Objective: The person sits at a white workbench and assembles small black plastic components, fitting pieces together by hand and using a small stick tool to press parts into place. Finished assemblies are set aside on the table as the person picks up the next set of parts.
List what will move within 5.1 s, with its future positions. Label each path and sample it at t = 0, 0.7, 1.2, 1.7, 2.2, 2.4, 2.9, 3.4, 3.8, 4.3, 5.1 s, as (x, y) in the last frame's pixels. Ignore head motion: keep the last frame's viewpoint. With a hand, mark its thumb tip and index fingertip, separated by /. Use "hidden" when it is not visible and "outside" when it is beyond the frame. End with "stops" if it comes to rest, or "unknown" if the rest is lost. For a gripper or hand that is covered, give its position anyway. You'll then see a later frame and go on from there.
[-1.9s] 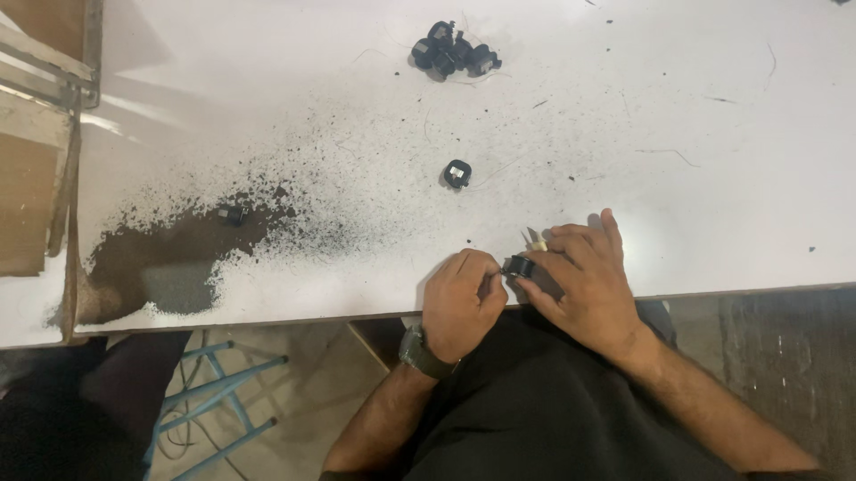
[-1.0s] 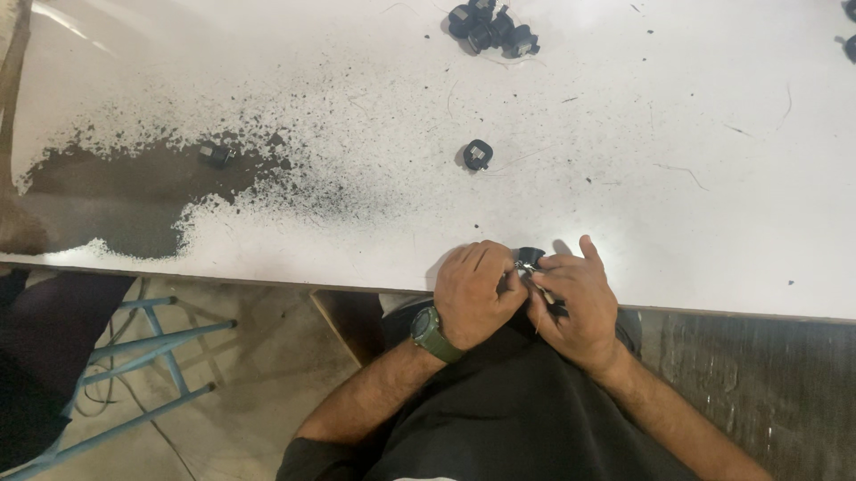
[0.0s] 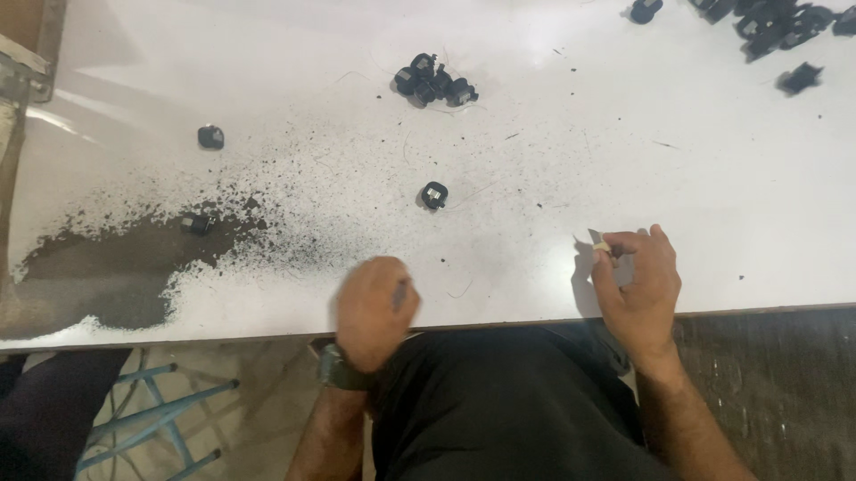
small blade tool with taped handle: (602, 249) (604, 241) (519, 259) (525, 263) (526, 308) (525, 306) (521, 310) (514, 316) (512, 308) (537, 292) (527, 273)
small black plastic coil: (433, 195) (434, 183) (498, 277) (507, 280) (502, 282) stops
left hand: (403, 282)/(396, 277) (428, 210)/(458, 179) (507, 294)/(487, 261) (494, 297)/(496, 283) (492, 301)/(489, 290) (492, 301)/(489, 291) (496, 300)/(495, 295) (490, 298)/(487, 290) (489, 300)/(490, 291) (480, 297)/(475, 278) (484, 302)/(484, 298)
right hand: (600, 253)/(608, 240) (605, 249)/(609, 234) (512, 303)/(511, 263) (508, 303)/(515, 269) (520, 314)/(526, 300) (518, 312)/(522, 302) (514, 315)/(519, 306) (515, 320)/(517, 318) (516, 313)/(515, 313) (530, 304)/(520, 296) (507, 304)/(519, 282)

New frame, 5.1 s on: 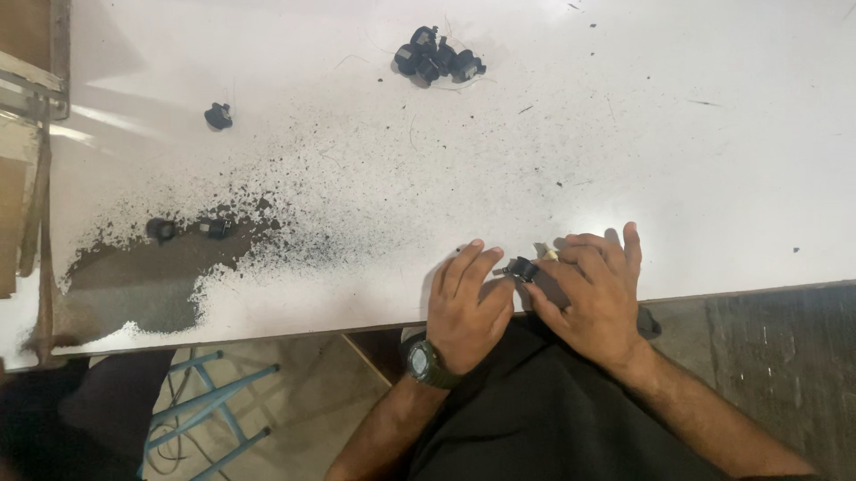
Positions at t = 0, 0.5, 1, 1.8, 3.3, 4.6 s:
small blade tool with taped handle: (550, 255) (547, 256) (547, 258) (554, 297) (643, 223) (551, 254)
small black plastic coil: (162, 230) (162, 230) (162, 230) (162, 230) (162, 230) (529, 276)
left hand: (505, 289)/(505, 285) (503, 287)/(503, 284) (497, 279)/(493, 275) (523, 289)/(514, 286) (319, 237)/(278, 210) (511, 299)/(514, 286)
right hand: (530, 288)/(542, 265) (531, 289)/(541, 267) (530, 290)/(540, 269) (547, 294)/(550, 286) (646, 232)/(655, 228) (531, 292)/(541, 262)

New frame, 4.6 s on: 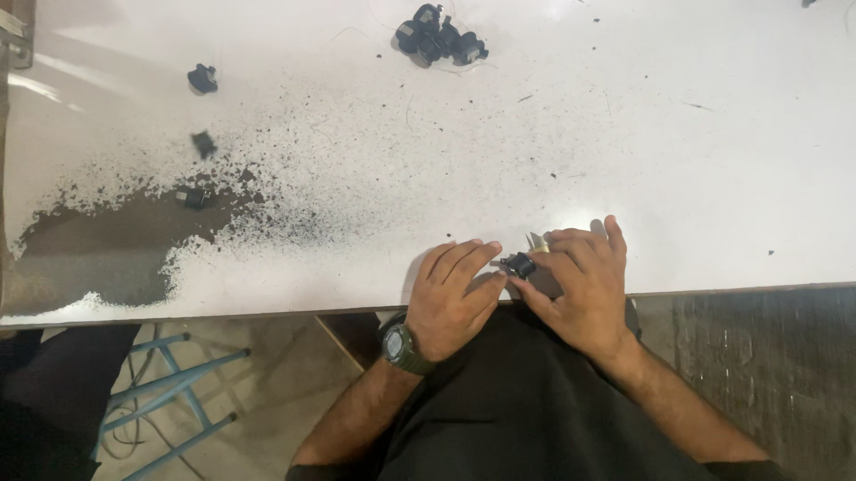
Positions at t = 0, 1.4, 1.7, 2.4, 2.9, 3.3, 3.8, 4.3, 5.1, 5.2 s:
small blade tool with taped handle: (539, 246) (538, 296) (541, 296) (535, 286) (538, 283) (533, 283) (536, 239) (534, 244) stops
left hand: (497, 288)/(501, 275) (509, 282)/(508, 275) (506, 280)/(501, 276) (503, 283)/(504, 276) (504, 283)/(507, 272) (503, 283)/(500, 271) (491, 269)/(502, 236) (495, 282)/(496, 270) (489, 278)/(486, 269) (488, 279)/(486, 270)
right hand: (516, 283)/(529, 254) (530, 292)/(534, 289) (532, 289)/(537, 287) (535, 291)/(537, 289) (537, 287)/(540, 285) (538, 284)/(536, 281) (522, 279)/(526, 247) (518, 284)/(526, 257) (517, 289)/(522, 262) (516, 289)/(521, 262)

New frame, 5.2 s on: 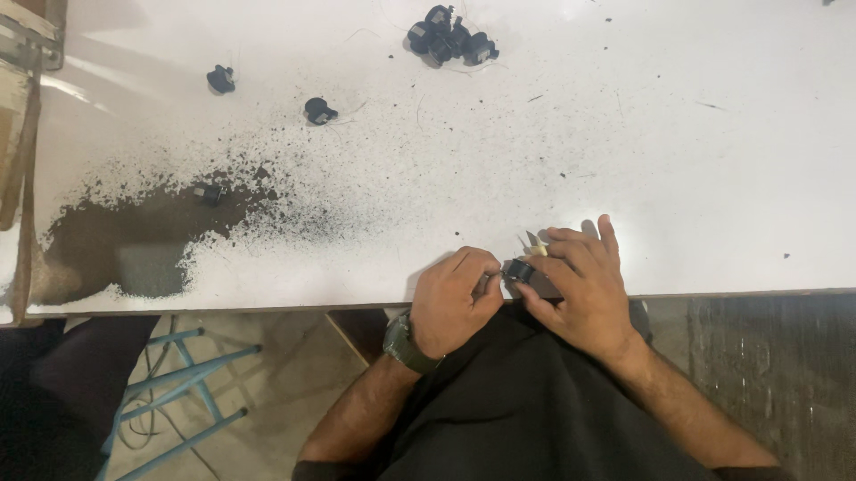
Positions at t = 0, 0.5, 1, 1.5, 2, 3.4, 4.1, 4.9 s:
small blade tool with taped handle: (538, 249) (546, 238) (545, 297) (543, 295) (643, 229) (568, 226) (535, 239) (544, 295)
small black plastic coil: (318, 111) (318, 111) (318, 111) (318, 111) (318, 111) (481, 223) (515, 261) (517, 263)
left hand: (496, 278)/(494, 269) (498, 278)/(492, 274) (511, 289)/(502, 284) (509, 292)/(502, 285) (505, 298)/(504, 291) (476, 231)/(478, 210) (501, 277)/(501, 267) (508, 284)/(506, 276)
right hand: (524, 289)/(530, 262) (528, 284)/(538, 256) (535, 293)/(542, 284) (532, 293)/(534, 289) (636, 234)/(651, 222) (573, 245)/(566, 241) (522, 282)/(530, 251) (535, 292)/(537, 280)

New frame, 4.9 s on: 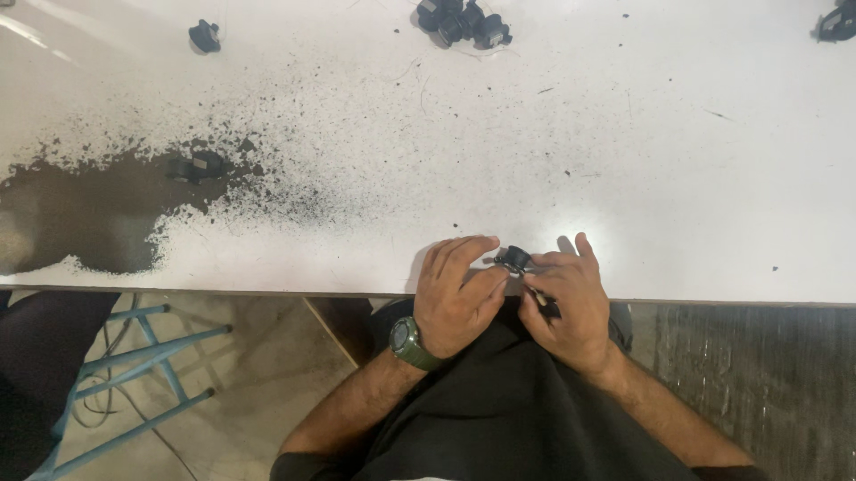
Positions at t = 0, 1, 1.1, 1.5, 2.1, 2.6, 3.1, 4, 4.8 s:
small blade tool with taped handle: (536, 293) (532, 294) (532, 295) (523, 298) (527, 288) (541, 267) (522, 243) (524, 242) (556, 267)
left hand: (502, 280)/(501, 272) (505, 281)/(503, 276) (502, 278)/(500, 274) (499, 278)/(497, 271) (495, 282)/(499, 271) (489, 279)/(484, 269) (484, 271)/(488, 260) (487, 281)/(489, 271) (495, 276)/(489, 271)
right hand: (526, 289)/(531, 278) (522, 290)/(525, 282) (522, 291)/(525, 283) (522, 298)/(528, 295) (523, 286)/(521, 284) (534, 283)/(525, 270) (508, 284)/(511, 255) (506, 282)/(515, 255) (538, 283)/(546, 271)

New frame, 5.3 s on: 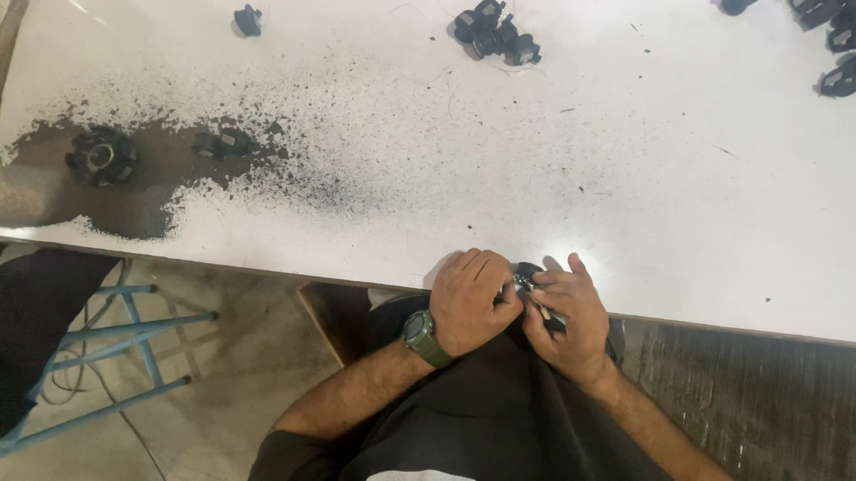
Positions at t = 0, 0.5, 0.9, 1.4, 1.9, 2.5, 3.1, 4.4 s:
small blade tool with taped handle: (542, 307) (540, 307) (585, 275) (653, 240) (652, 238) (658, 243) (659, 235) (642, 247)
small black plastic coil: (526, 277) (524, 277) (572, 240) outside hidden hidden hidden hidden
small black plastic coil: (247, 20) (247, 20) (247, 20) (247, 20) (247, 20) (273, 13) hidden hidden
small bunch of black plastic coils: (495, 35) (495, 35) (495, 35) (495, 35) (495, 35) (495, 35) (498, 22) (498, 4)
round black stator with metal hub: (102, 156) (102, 156) (102, 156) (102, 156) (102, 156) (102, 156) (102, 156) (274, 146)
left hand: (507, 284)/(503, 279) (505, 284)/(504, 278) (504, 288)/(502, 285) (506, 298)/(513, 285) (330, 201)/(302, 179) (363, 46)/outside (538, 52)/outside (232, 134)/(230, 108)
right hand: (530, 298)/(539, 295) (529, 297)/(535, 294) (576, 264)/(587, 255) (651, 246)/(660, 236) (652, 247)/(664, 247) (654, 246)/(668, 241) (652, 232)/(667, 223) (640, 251)/(654, 241)

